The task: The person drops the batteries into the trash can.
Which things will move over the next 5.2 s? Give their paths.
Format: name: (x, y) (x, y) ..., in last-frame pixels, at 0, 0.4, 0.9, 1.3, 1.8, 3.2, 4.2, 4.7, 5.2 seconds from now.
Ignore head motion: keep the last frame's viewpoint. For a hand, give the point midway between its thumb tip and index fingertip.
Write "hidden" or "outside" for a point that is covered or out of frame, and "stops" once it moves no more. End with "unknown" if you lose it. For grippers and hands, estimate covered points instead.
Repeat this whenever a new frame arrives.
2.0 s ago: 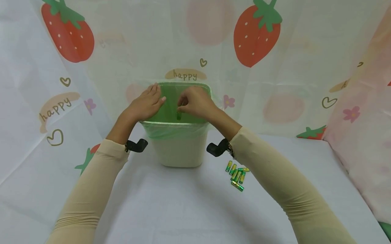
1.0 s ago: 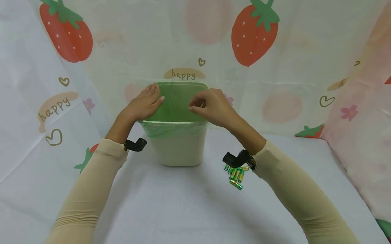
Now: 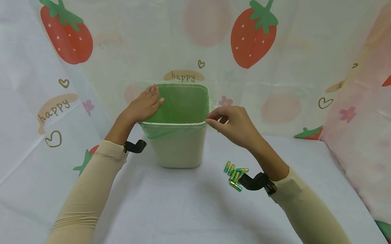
right hand: (203, 122) (209, 130) (216, 139) (222, 146) (228, 153) (240, 168) (238, 175) (238, 176) (239, 180)

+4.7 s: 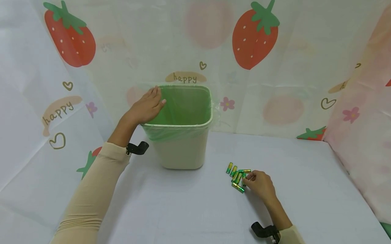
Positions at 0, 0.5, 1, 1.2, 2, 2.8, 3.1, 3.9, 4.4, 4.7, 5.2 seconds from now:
green and yellow battery: (244, 178) (245, 179) (248, 176) (249, 171) (246, 163) (239, 148) (237, 147) (234, 138) (229, 123) (222, 113) (209, 100)
right hand: (240, 177) (241, 181) (244, 176) (245, 170) (243, 159) (237, 145) (235, 143) (231, 134) (227, 120) (221, 110) (208, 97)

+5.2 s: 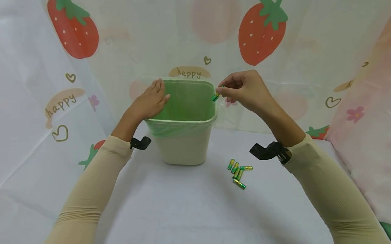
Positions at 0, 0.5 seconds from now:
green and yellow battery: (217, 96) (204, 92)
right hand: (214, 93) (202, 89)

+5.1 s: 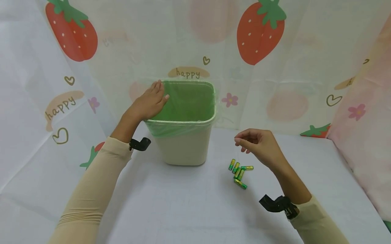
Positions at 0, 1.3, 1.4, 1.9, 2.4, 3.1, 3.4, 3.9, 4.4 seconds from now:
right hand: (230, 140) (239, 156) (240, 156) (243, 162) (245, 163) (244, 164) (244, 166) (245, 167) (248, 164)

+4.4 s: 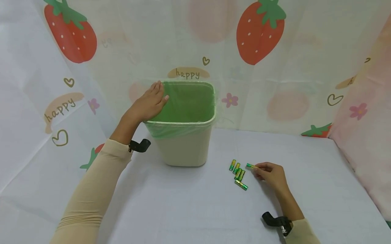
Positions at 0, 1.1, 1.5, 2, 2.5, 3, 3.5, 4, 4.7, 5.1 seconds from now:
green and yellow battery: (252, 167) (254, 150) (252, 140) (247, 126) (237, 110) (223, 101) (208, 94) (197, 98) (190, 103) hidden
right hand: (249, 164) (252, 146) (250, 136) (246, 122) (236, 107) (221, 97) (207, 92) (196, 96) (190, 99) (191, 100)

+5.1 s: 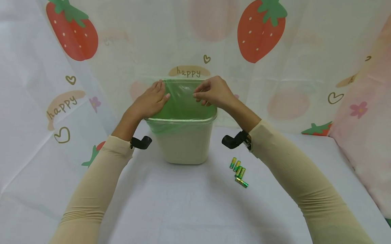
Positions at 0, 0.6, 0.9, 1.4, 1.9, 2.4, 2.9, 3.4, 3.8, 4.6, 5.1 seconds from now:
right hand: (192, 98) (196, 98) (202, 98) (212, 104) (222, 113) (228, 122) (232, 132) (236, 143) (239, 152) (238, 165) (239, 171)

